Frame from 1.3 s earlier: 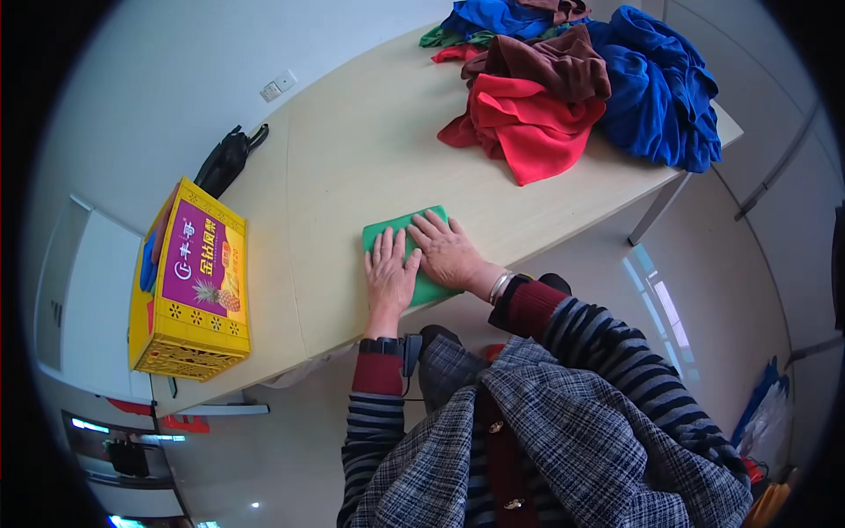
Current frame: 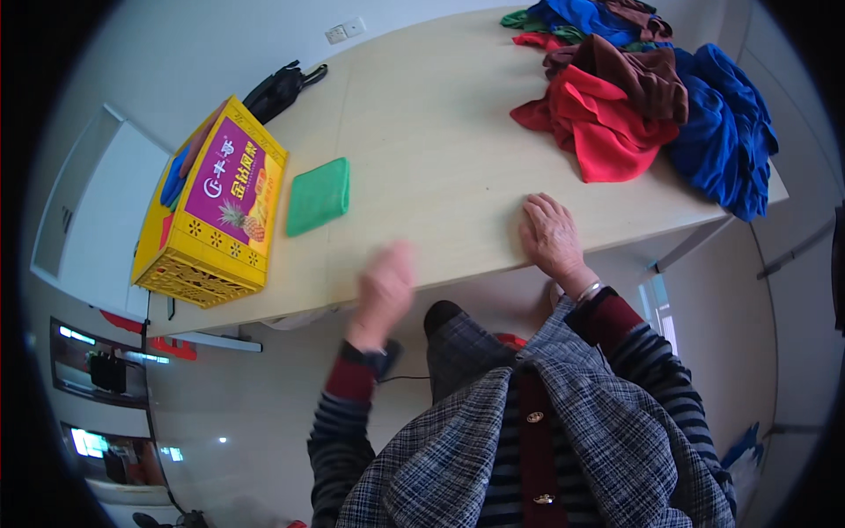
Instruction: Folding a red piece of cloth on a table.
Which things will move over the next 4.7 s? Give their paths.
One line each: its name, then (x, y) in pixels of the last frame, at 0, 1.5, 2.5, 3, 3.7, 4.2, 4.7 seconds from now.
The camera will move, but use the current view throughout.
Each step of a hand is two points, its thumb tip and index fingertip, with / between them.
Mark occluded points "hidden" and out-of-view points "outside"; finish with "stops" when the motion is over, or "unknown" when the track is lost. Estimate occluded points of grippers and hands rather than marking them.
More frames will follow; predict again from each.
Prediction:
bright red cloth: (605, 127) (593, 121) (563, 69) (497, 53) (494, 97) (484, 132) (448, 101)
left hand: (407, 261)/(409, 253) (508, 326)/(512, 320) (442, 212)/(440, 189) (522, 138)/(512, 105) (366, 172)/(380, 141) (305, 210)/(312, 198) (240, 154)/(244, 143)
right hand: (527, 227)/(528, 203) (572, 172)/(575, 164) outside outside outside outside (632, 2)/outside

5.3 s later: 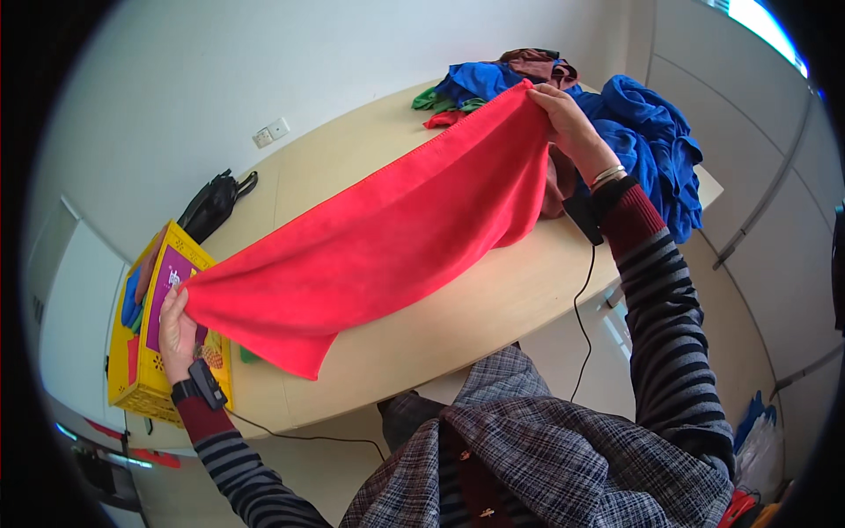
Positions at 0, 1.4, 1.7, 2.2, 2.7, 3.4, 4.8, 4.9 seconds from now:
bright red cloth: (389, 238) (411, 343) (410, 345) (400, 340) (399, 344) (396, 325) (344, 241) (339, 241)
left hand: (182, 290)/(184, 276) (307, 359)/(311, 351) (349, 305)/(346, 297) (343, 287)/(338, 276) (354, 285)/(328, 245) (396, 372)/(392, 363) (204, 300)/(194, 293) (197, 294)/(188, 286)
right hand: (527, 91)/(519, 88) (465, 230)/(454, 229) (367, 271)/(361, 271) (351, 269)/(343, 271) (349, 284)/(334, 286) (338, 241)/(330, 242) (420, 81)/(409, 90) (412, 82)/(401, 91)

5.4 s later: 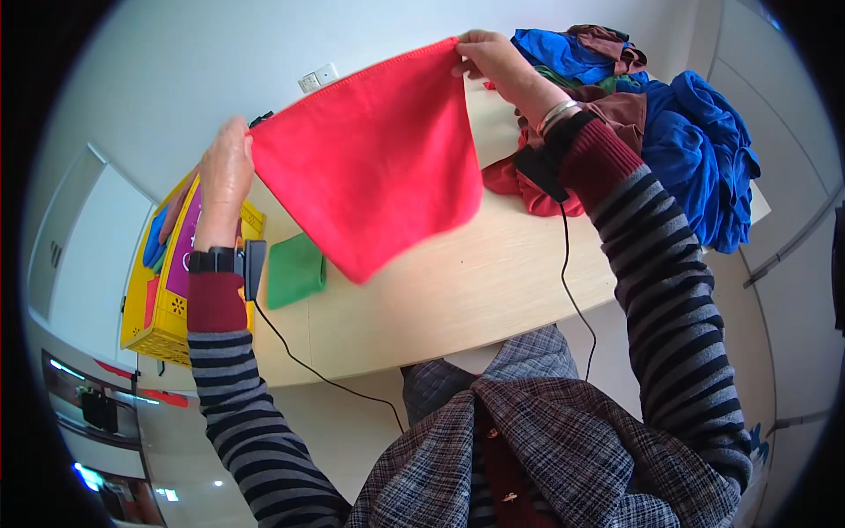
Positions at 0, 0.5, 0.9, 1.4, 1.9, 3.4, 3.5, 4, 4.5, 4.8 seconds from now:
bright red cloth: (376, 158) (402, 226) (403, 263) (401, 282) (407, 287) (407, 286) (400, 285) (359, 274) (362, 263) (369, 253)
left hand: (247, 136)/(240, 137) (330, 305)/(328, 301) (337, 340)/(334, 326) (436, 365)/(437, 354) (435, 379)/(434, 366) (432, 377)/(433, 363) (415, 371)/(414, 362) (260, 303)/(257, 295) (215, 279)/(213, 265) (223, 258)/(223, 246)
right hand: (453, 44)/(444, 48) (491, 238)/(484, 232) (480, 315)/(475, 309) (469, 259)/(471, 254) (477, 217)/(479, 211) (498, 220)/(496, 217) (494, 219)/(493, 217) (485, 150)/(469, 146) (482, 154)/(479, 156) (487, 142)/(485, 148)

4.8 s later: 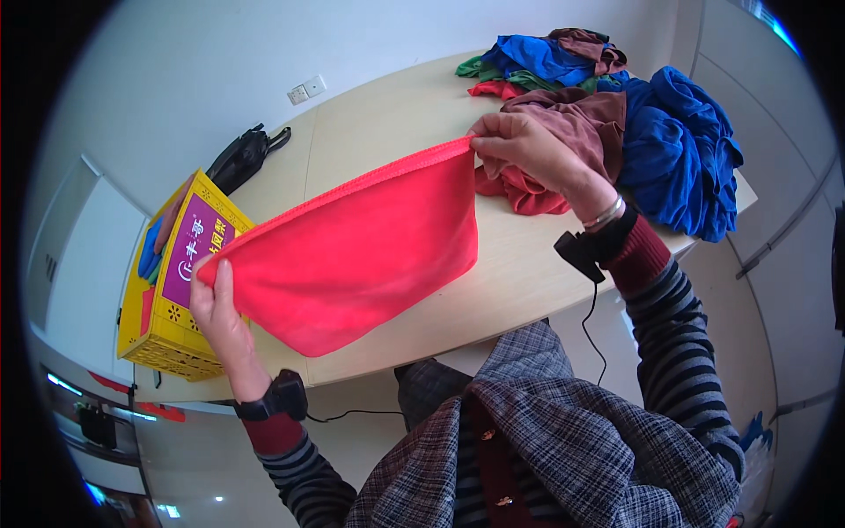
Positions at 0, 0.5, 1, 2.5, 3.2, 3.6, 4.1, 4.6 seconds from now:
bright red cloth: (359, 251) (386, 164) (416, 261) (423, 276) (419, 277) (419, 272) (418, 274) (415, 279)
left hand: (217, 260)/(217, 249) (259, 196)/(258, 193) (346, 356)/(344, 348) (495, 322)/(497, 315) (494, 330)/(495, 324) (496, 333)/(496, 327) (386, 309)/(382, 300) (376, 341)/(370, 332)
right hand: (469, 142)/(467, 148) (472, 85)/(467, 87) (517, 283)/(511, 280) (511, 319)/(504, 306) (470, 181)/(466, 187) (471, 174)/(468, 180) (450, 267)/(445, 235) (460, 340)/(445, 308)

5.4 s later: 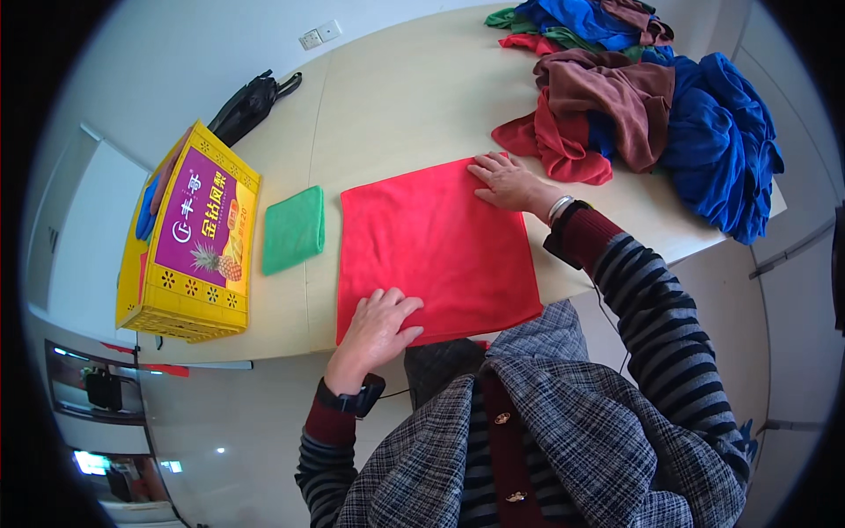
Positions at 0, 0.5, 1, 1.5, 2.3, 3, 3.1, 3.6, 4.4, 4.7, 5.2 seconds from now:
bright red cloth: (436, 251) (440, 251) (440, 251) (443, 257) (424, 245) (418, 253) (424, 251) (423, 256) (425, 258) (432, 252) (427, 242)
left hand: (417, 326)/(416, 302) (387, 315)/(382, 301) (370, 296)/(365, 289) (363, 198)/(362, 188) (373, 328)/(369, 316) (370, 290)/(359, 264) (377, 286)/(360, 255) (387, 259)/(366, 225) (392, 214)/(377, 188) (371, 206)/(353, 188) (416, 284)/(398, 252)
right hand: (478, 193)/(473, 166) (480, 194)/(475, 166) (480, 195)/(475, 166) (481, 196)/(472, 168) (466, 325)/(446, 298) (466, 292)/(454, 258) (456, 277)/(448, 236) (432, 242)/(434, 198) (396, 208)/(397, 176) (454, 177)/(460, 148) (428, 288)/(429, 244)

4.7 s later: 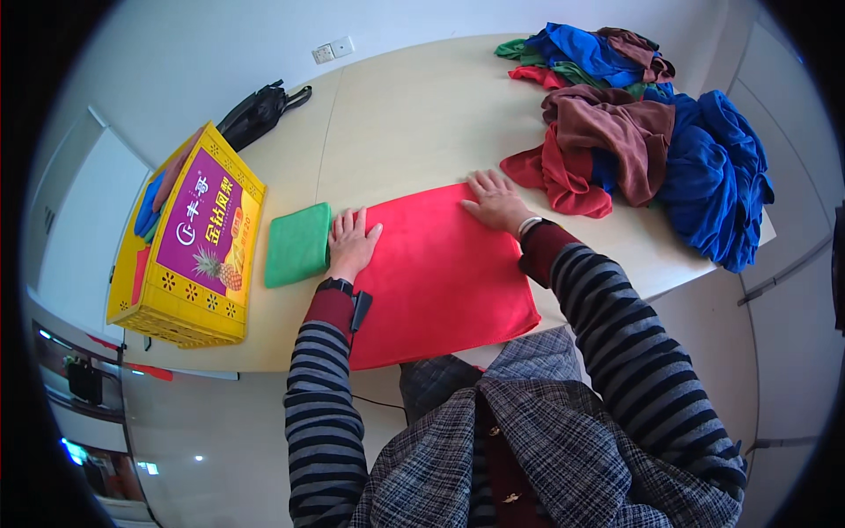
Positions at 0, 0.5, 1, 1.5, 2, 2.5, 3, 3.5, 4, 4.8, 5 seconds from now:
left hand: (380, 228)/(362, 208) (422, 307)/(406, 274) (381, 356)/(364, 323) (357, 365)/(361, 354) (340, 332)/(336, 328) (351, 262)/(344, 264) (348, 304)/(327, 289) (414, 285)/(409, 276) (440, 261)/(438, 258) (293, 415)/(291, 418) (299, 421)/(298, 424)
right hand: (464, 205)/(470, 177) (435, 312)/(438, 269) (535, 290)/(544, 251) (521, 345)/(502, 309) (534, 294)/(527, 288) (493, 221)/(501, 220) (514, 259)/(522, 234) (491, 282)/(491, 245) (472, 295)/(479, 256) (477, 293)/(480, 255) unknown

